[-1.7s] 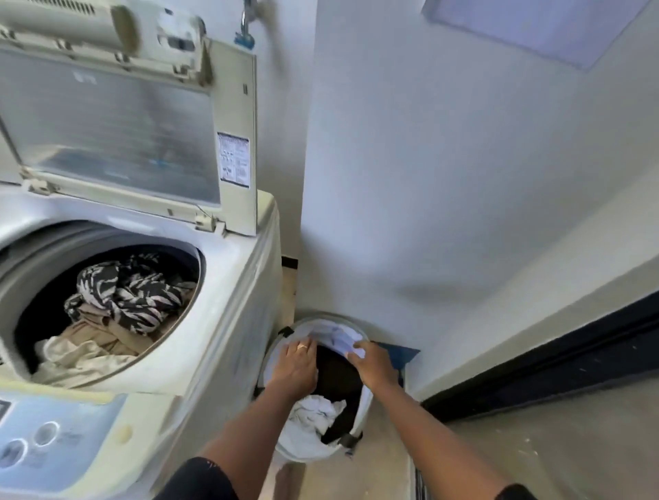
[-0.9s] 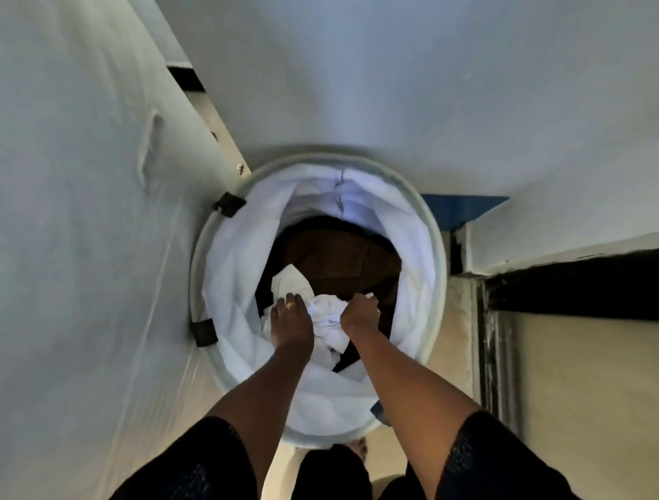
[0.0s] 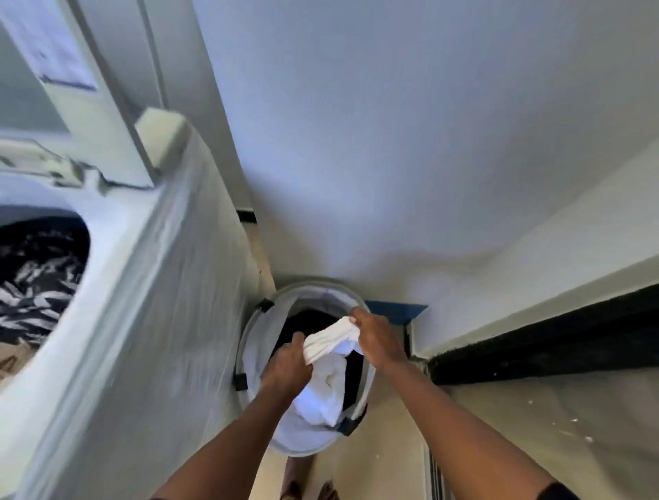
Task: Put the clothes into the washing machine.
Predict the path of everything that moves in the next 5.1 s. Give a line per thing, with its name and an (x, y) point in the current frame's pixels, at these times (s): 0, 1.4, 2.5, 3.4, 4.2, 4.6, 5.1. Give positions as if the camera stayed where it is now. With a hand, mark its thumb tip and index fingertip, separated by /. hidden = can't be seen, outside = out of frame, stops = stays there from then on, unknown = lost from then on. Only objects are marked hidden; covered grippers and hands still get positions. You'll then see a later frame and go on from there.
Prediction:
white shirt: (326, 371) (45, 124) outside (52, 279) stops
brown coat: (307, 323) (307, 323) (307, 323) (307, 323) (307, 323) (307, 323) (317, 353)

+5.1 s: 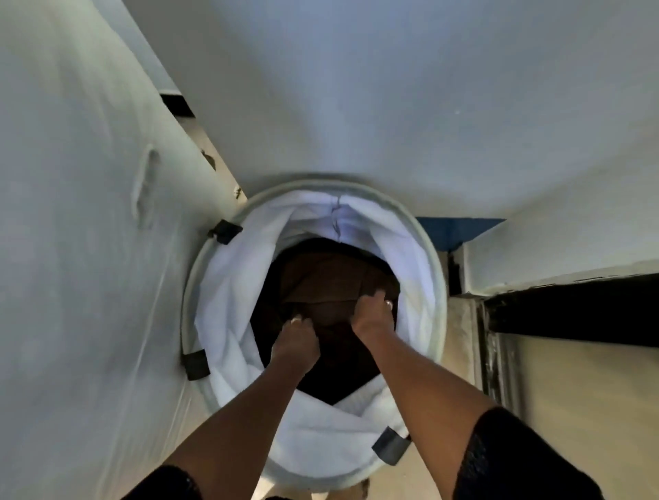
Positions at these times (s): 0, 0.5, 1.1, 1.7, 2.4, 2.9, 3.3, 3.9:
brown coat: (327, 304) (319, 310) (339, 321) hidden hidden hidden hidden hidden
left hand: (313, 334)/(307, 320) (317, 340)/(282, 324) (299, 344)/(282, 333) unknown
right hand: (357, 313)/(366, 301) (338, 298)/(339, 291) (388, 329)/(371, 343) unknown

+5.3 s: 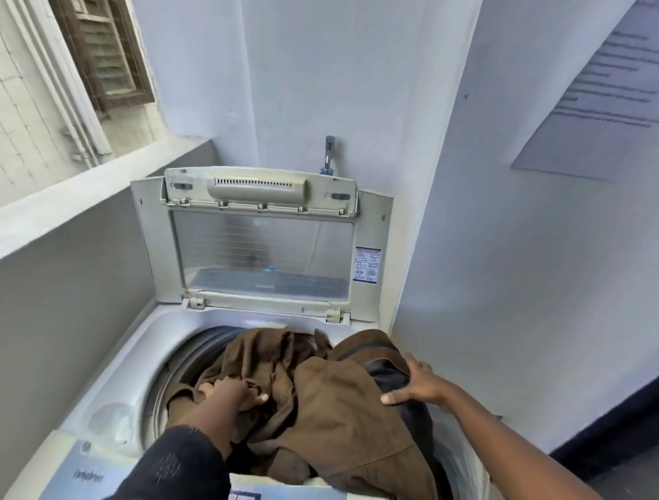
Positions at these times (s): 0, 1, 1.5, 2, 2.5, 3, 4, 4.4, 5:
brown coat: (319, 407) (294, 395) (253, 394) (261, 405) (261, 419) (260, 412) (249, 415) stops
left hand: (270, 395)/(238, 384) (308, 369)/(317, 339) (242, 402)/(230, 376) (264, 433)/(258, 407) (258, 446)/(254, 417) (259, 440)/(250, 413) (432, 357)/(409, 333) (430, 479)/(420, 463) (395, 480)/(385, 467)
right hand: (376, 400)/(397, 353) (322, 352)/(336, 354) (259, 416)/(261, 366) (275, 446)/(284, 406) (257, 479)/(278, 426) (282, 447)/(281, 410) (432, 362)/(420, 330) (456, 448)/(454, 430) (417, 460)/(415, 463)

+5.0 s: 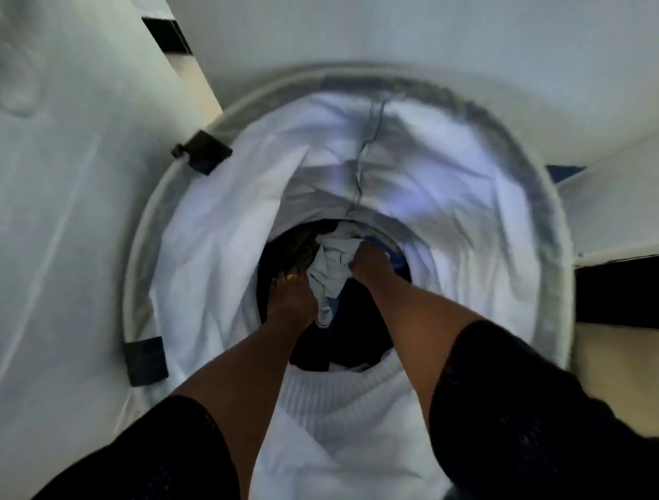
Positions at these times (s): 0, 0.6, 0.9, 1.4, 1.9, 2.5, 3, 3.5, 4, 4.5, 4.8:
blue and light grey sweatshirt: (338, 278) (350, 312) (426, 319) hidden hidden hidden hidden hidden hidden hidden hidden
left hand: (310, 288)/(298, 266) (329, 310)/(298, 248) (389, 267)/(338, 216) unknown
right hand: (358, 255)/(357, 257) (349, 276)/(348, 271) (410, 158)/(415, 174) unknown

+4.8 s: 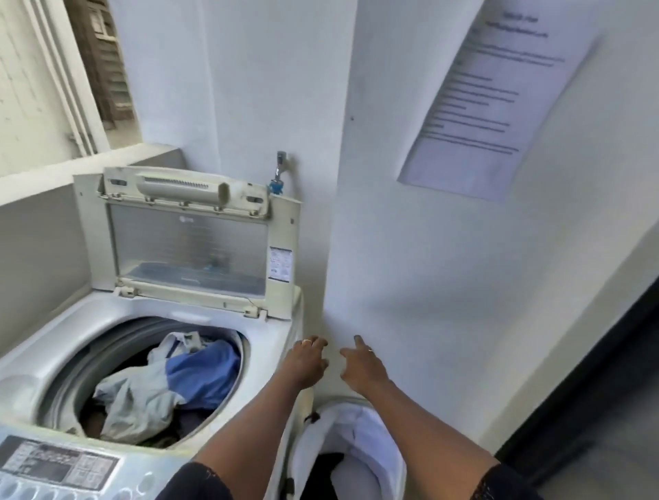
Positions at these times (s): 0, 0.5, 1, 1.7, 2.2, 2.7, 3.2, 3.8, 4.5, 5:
dark olive-grey shirt: (323, 476) (323, 476) (323, 476) (326, 482) (359, 451) (395, 407) (389, 318) (228, 263) (84, 298) (146, 387)
left hand: (326, 358)/(323, 340) (339, 477)/(335, 470) outside outside (312, 444)/(309, 444) (361, 350)/(371, 338) (362, 215)/(384, 193) (226, 174)/(141, 77) (94, 265)/(78, 203) (117, 367)/(136, 353)
right hand: (347, 368)/(343, 349) (396, 474)/(399, 462) outside (335, 496)/(335, 499) (393, 446)/(393, 454) (394, 361)/(390, 346) (387, 228)/(388, 229) (183, 16)/(187, 20) (62, 134)/(60, 145) (165, 341)/(167, 323)

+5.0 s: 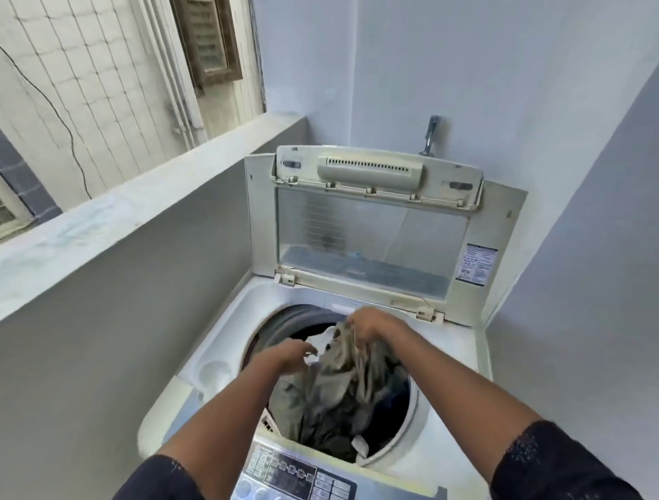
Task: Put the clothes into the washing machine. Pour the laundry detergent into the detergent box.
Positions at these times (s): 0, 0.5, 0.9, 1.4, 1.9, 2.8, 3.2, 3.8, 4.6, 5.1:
left hand: (306, 366)/(314, 350) (309, 432)/(337, 390) (314, 406)/(339, 383) (326, 397)/(341, 375) (339, 308)/(350, 316) (334, 281)/(353, 304) (326, 295)/(341, 319) (328, 317)/(340, 331) (303, 330)/(302, 328) (227, 367)/(220, 345)
right hand: (357, 347)/(347, 323) (351, 446)/(350, 391) (346, 432)/(353, 392) (353, 392)/(362, 371) (355, 306)/(352, 302) (363, 282)/(360, 298) (368, 300)/(355, 310) (363, 321)/(352, 327) (314, 337)/(319, 336) (238, 365)/(251, 360)

